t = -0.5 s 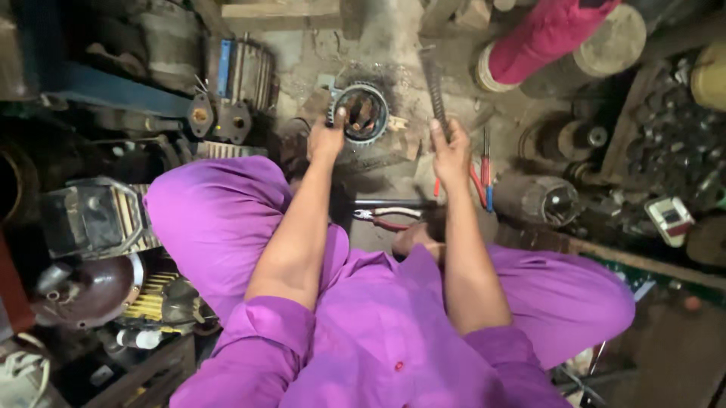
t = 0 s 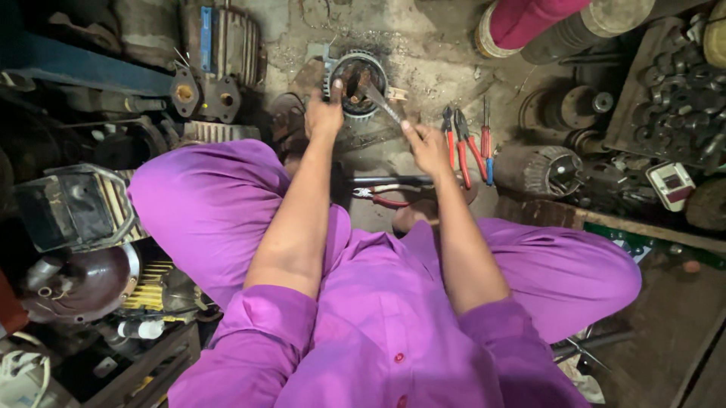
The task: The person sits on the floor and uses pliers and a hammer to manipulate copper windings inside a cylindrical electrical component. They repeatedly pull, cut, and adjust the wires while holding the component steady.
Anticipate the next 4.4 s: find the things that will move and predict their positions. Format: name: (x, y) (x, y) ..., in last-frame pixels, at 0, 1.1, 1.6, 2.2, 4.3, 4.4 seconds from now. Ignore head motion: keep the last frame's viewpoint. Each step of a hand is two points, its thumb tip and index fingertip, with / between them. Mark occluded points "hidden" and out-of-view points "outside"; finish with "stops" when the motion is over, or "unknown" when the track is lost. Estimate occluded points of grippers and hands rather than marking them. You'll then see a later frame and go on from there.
ribbed steel rod chisel: (383, 103) (396, 120) (365, 107) (355, 100) hidden (394, 112)
wooden-handled hammer: hidden hidden hidden hidden (554, 216) (438, 157)
left hand: (342, 78)/(322, 88) (391, 111)/(405, 95) (350, 107)/(361, 89) (353, 120)/(351, 78) unknown
right hand: (402, 124)/(413, 146) (461, 97)/(467, 95) (600, 357)/(603, 360) (476, 310)/(489, 314) (481, 205)/(462, 187) (411, 157)/(396, 166)

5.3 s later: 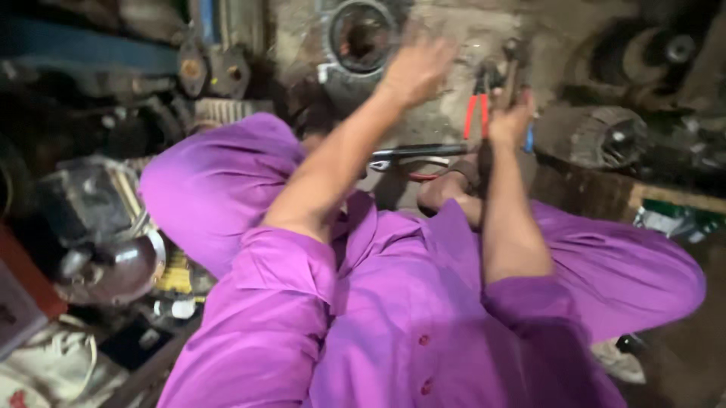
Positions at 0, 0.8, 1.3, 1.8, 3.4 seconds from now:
cylindrical motor stator with copper windings: (363, 36) (363, 36) (381, 54) (397, 70) (406, 80)
pliers with red and white handles: (413, 168) (399, 165) (391, 164) (496, 112) (433, 112)
left hand: (446, 67)/(457, 40) (476, 85)/(466, 72) unknown
right hand: (496, 87)/(508, 95) (401, 178)/(410, 165) (395, 175)/(401, 166) (478, 113)/(478, 106) (457, 145)/(451, 136)

